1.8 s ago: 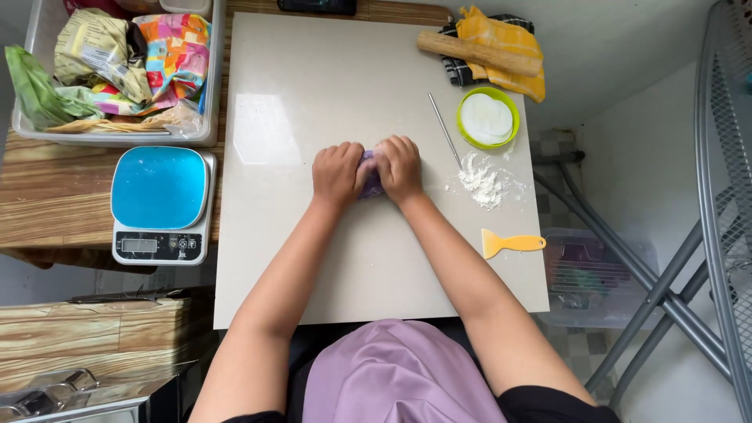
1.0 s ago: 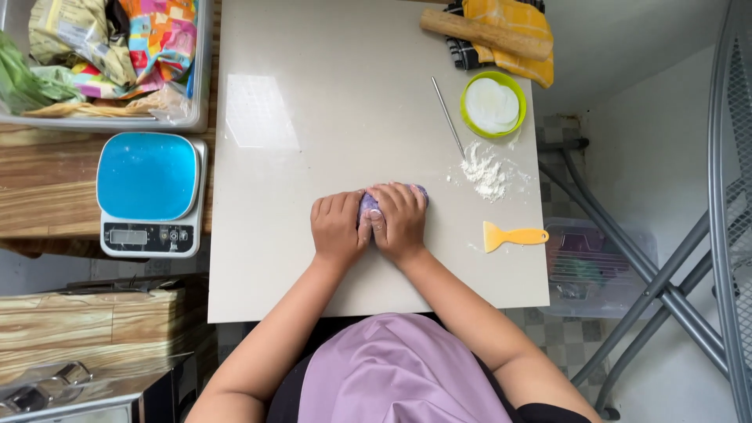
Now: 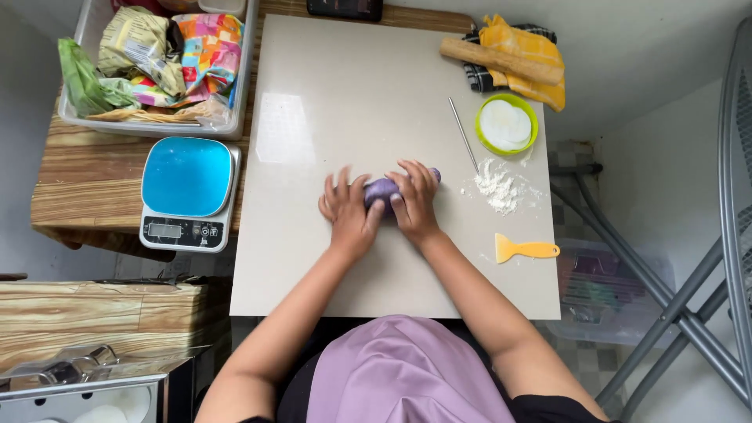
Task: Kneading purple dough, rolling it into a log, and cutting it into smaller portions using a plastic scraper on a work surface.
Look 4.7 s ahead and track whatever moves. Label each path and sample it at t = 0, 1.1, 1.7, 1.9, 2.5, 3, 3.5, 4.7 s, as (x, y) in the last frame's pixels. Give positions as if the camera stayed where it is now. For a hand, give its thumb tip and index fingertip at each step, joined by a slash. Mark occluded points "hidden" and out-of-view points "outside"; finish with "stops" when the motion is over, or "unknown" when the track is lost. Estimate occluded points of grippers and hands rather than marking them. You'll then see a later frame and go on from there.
purple dough: (383, 189) (391, 172) (391, 164) stops
large beige tile board: (390, 162) (390, 162) (390, 162) (390, 162) (390, 162) (390, 162) (390, 162) (393, 146)
left hand: (382, 203)/(367, 177) (381, 158)/(377, 164) (369, 145)/(346, 119) (315, 243)/(296, 215) (295, 280)/(279, 259) (295, 276)/(277, 256) (308, 267)/(281, 250) (250, 259)/(209, 253)
right hand: (395, 195)/(388, 176) (408, 160)/(395, 170) (429, 157)/(437, 130) (461, 255)/(466, 237) (479, 290)/(493, 274) (480, 289)/(493, 279) (480, 279)/(497, 265) (477, 274)/(496, 267)

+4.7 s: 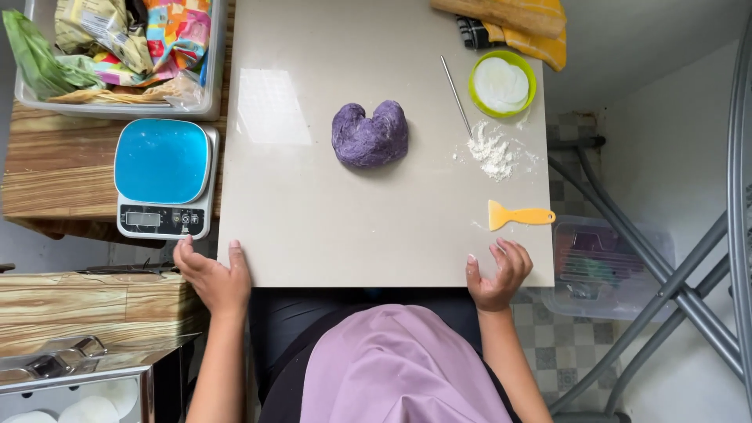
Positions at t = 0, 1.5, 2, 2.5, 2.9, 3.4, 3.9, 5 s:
purple dough: (369, 137) (369, 137) (369, 137) (369, 137) (369, 137) (372, 155) (357, 169) (373, 141)
left hand: (234, 244)/(190, 238) (209, 235)/(172, 237) (224, 237)/(187, 233) (226, 247)/(195, 240) (228, 260)/(198, 248) (380, 127)/(336, 103) (372, 187)/(368, 194) (381, 142)/(352, 123)
right hand: (472, 256)/(491, 248) (554, 255)/(575, 241) (548, 235)/(576, 229) (534, 246)/(578, 236) (542, 255)/(574, 240) (394, 118)/(409, 97) (382, 179)/(378, 192) (388, 142)/(393, 117)

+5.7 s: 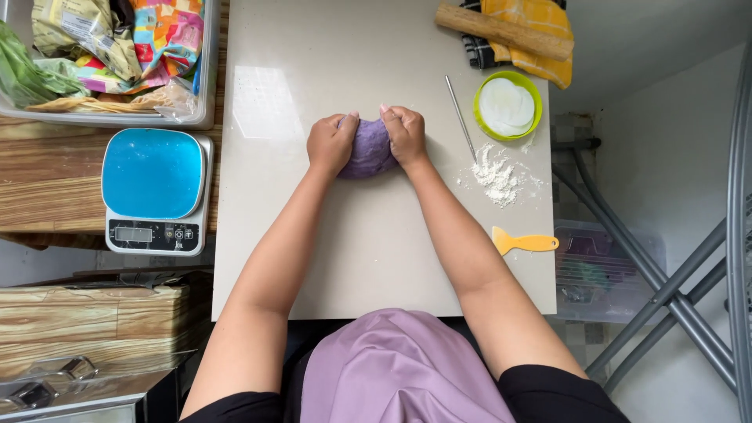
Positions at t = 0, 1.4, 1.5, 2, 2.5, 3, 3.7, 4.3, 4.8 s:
purple dough: (367, 149) (370, 221) (374, 213) (377, 192) (378, 209) (372, 204) (367, 189) (367, 224) (375, 226)
left hand: (354, 115)/(352, 139) (385, 237)/(380, 200) (397, 230)/(380, 187) (378, 163)/(367, 183) (361, 207)/(362, 172) (388, 221)/(364, 178) (365, 156)/(351, 171) (386, 215)/(365, 182) (391, 278)/(372, 230)
right hand: (384, 106)/(388, 133) (378, 231)/(379, 211) (375, 219)/(381, 209) (384, 155)/(388, 169) (404, 186)/(385, 191) (364, 207)/(368, 177) (369, 150)/(374, 164) (382, 196)/(372, 179) (385, 260)/(383, 225)

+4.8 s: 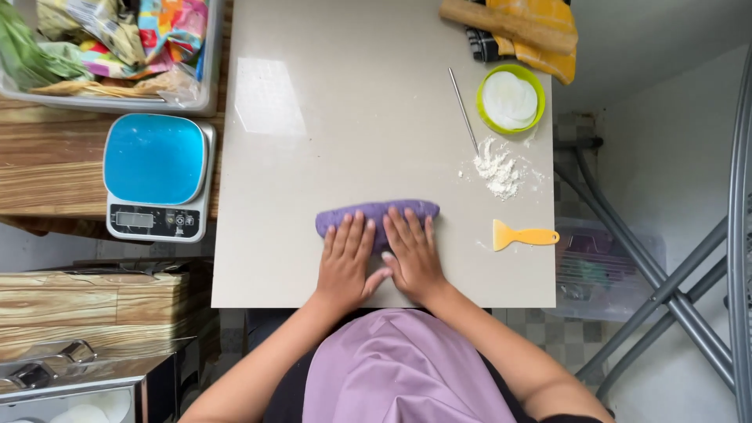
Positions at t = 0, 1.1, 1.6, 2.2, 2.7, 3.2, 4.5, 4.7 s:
purple dough: (377, 219) (368, 177) (373, 218) (366, 162) (365, 154) (371, 207) (366, 149) (368, 167)
left hand: (392, 273)/(373, 224) (387, 204)/(361, 149) (374, 266)/(364, 227) (383, 121)/(350, 78) (379, 112)/(340, 74) (401, 285)/(364, 218) (376, 110)/(335, 80) (385, 177)/(353, 136)
right hand: (386, 254)/(384, 219) (364, 172)/(369, 142) (385, 254)/(387, 231) (361, 119)/(366, 82) (355, 109)/(364, 69) (375, 243)/(374, 205) (348, 108)/(354, 81) (361, 162)/(361, 131)

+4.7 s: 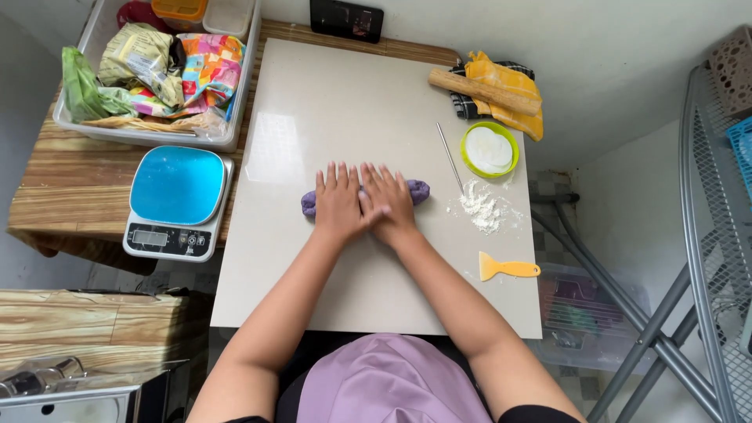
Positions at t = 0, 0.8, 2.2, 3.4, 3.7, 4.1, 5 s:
purple dough: (365, 199) (367, 200) (358, 237) (359, 237) (355, 227) (353, 186) (365, 232)
left hand: (381, 207)/(354, 171) (341, 217)/(343, 190) (381, 294)/(364, 239) (389, 306)/(359, 242) (389, 272)/(360, 214) (356, 148)/(336, 119) (351, 254)/(340, 226)
right hand: (359, 195)/(361, 169) (381, 217)/(380, 185) (366, 270)/(362, 239) (369, 274)/(369, 240) (363, 245)/(363, 213) (349, 148)/(358, 126) (382, 246)/(379, 214)

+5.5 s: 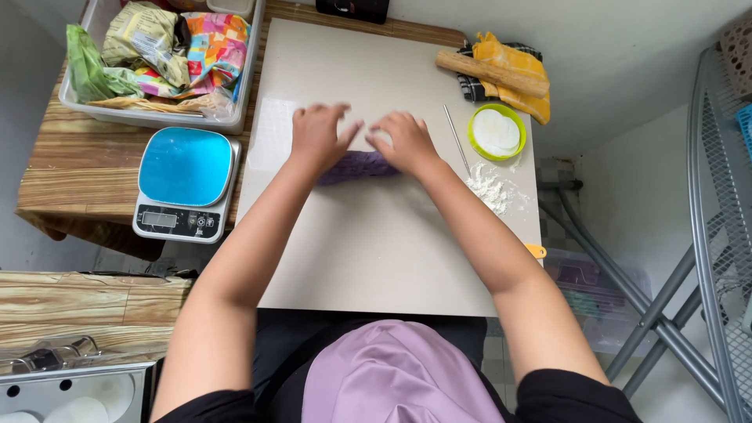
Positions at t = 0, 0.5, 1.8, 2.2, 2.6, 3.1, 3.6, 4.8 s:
purple dough: (358, 166) (360, 202) (362, 215) (356, 173) (358, 189) (358, 189) (353, 160) (355, 160)
left hand: (359, 125)/(349, 108) (357, 205)/(336, 175) (388, 275)/(368, 213) (374, 170)/(346, 130) (381, 221)/(356, 166) (372, 218)/(342, 177) (349, 128)/(322, 109) (356, 135)/(329, 108)
right hand: (369, 140)/(372, 131) (361, 205)/(365, 173) (371, 241)/(370, 208) (350, 157)/(356, 133) (361, 195)/(359, 168) (345, 200)/(342, 170) (329, 127)/(336, 108) (339, 131)/(341, 108)

